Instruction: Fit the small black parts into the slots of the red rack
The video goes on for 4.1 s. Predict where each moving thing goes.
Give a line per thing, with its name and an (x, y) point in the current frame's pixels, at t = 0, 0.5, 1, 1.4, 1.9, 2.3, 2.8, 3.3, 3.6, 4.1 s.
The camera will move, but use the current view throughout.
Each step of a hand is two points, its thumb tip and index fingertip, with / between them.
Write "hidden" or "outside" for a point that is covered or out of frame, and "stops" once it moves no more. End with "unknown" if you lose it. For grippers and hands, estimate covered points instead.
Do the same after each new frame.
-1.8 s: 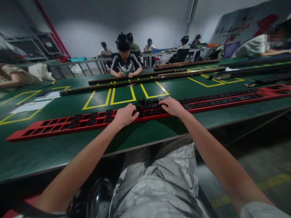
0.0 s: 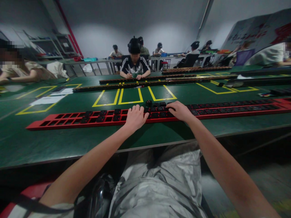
long red slotted rack: (180, 113) (180, 113) (180, 113) (180, 113) (180, 113) (180, 113) (180, 113) (185, 113) (190, 112) (193, 112)
left hand: (148, 113)/(142, 112) (150, 115)/(145, 107) (151, 120)/(145, 107) (126, 124)/(128, 107) (123, 123)/(123, 109) (123, 124)/(123, 111) (134, 127)/(132, 111) (156, 121)/(150, 107) (157, 120)/(152, 106) (125, 106)/(121, 108)
right hand: (169, 109)/(165, 108) (169, 109)/(165, 108) (166, 111)/(163, 107) (159, 123)/(153, 107) (156, 123)/(152, 108) (156, 125)/(153, 110) (167, 127)/(164, 110) (186, 120)/(181, 107) (178, 114)/(175, 107) (160, 104)/(161, 104)

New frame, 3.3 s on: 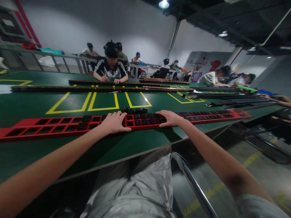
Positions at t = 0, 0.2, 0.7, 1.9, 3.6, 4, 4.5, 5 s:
long red slotted rack: (157, 121) (161, 119) (163, 119) stops
left hand: (130, 129)/(126, 113) (132, 127)/(127, 112) (96, 112)/(91, 114) (91, 112)/(91, 113) (111, 108)/(109, 108) (115, 114)/(110, 110) (111, 114)/(111, 109) (113, 116)/(113, 109)
right hand: (158, 126)/(155, 113) (152, 121)/(149, 113) (136, 111)/(137, 110) stops

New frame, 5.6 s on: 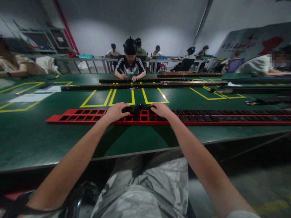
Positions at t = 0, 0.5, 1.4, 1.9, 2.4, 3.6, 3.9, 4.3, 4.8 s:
left hand: (130, 113)/(130, 107) (130, 112)/(130, 107) (129, 113)/(130, 107) (129, 112)/(130, 108) (130, 112)/(130, 110) (126, 113)/(128, 111) (127, 109)/(128, 102) (131, 112)/(130, 107) (128, 106)/(128, 106)

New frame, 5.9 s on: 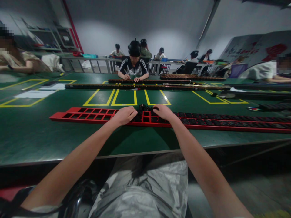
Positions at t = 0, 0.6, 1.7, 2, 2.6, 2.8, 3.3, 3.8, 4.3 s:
left hand: (137, 112)/(134, 117) (136, 110)/(132, 115) (138, 111)/(133, 115) (135, 109)/(131, 114) (134, 110)/(134, 111) (135, 111)/(136, 110) (138, 113)/(137, 110) (138, 114)/(137, 108) (139, 117)/(140, 109)

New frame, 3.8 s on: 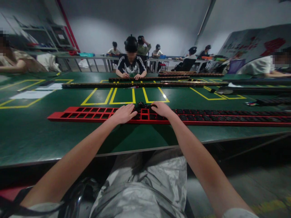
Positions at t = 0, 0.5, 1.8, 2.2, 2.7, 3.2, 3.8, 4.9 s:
left hand: (137, 112)/(135, 106) (137, 114)/(138, 107) (137, 113)/(139, 113) (128, 107)/(130, 105) (123, 110)/(126, 108) (130, 110)/(132, 108) (129, 111)/(130, 108) (133, 111)/(135, 110)

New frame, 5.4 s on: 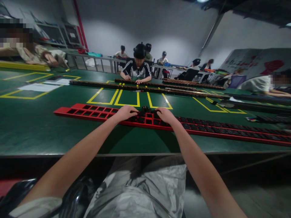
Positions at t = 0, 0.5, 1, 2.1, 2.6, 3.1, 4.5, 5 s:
small black plastic part: hidden (161, 111) (161, 109) (163, 108) (155, 113) (156, 114) stops
right hand: (158, 112)/(155, 110) (161, 112)/(159, 114) (163, 109)/(158, 108) (163, 111)/(160, 108) (152, 116)/(152, 114) (152, 116)/(152, 114) (151, 117)/(151, 116) (151, 115)/(149, 113)

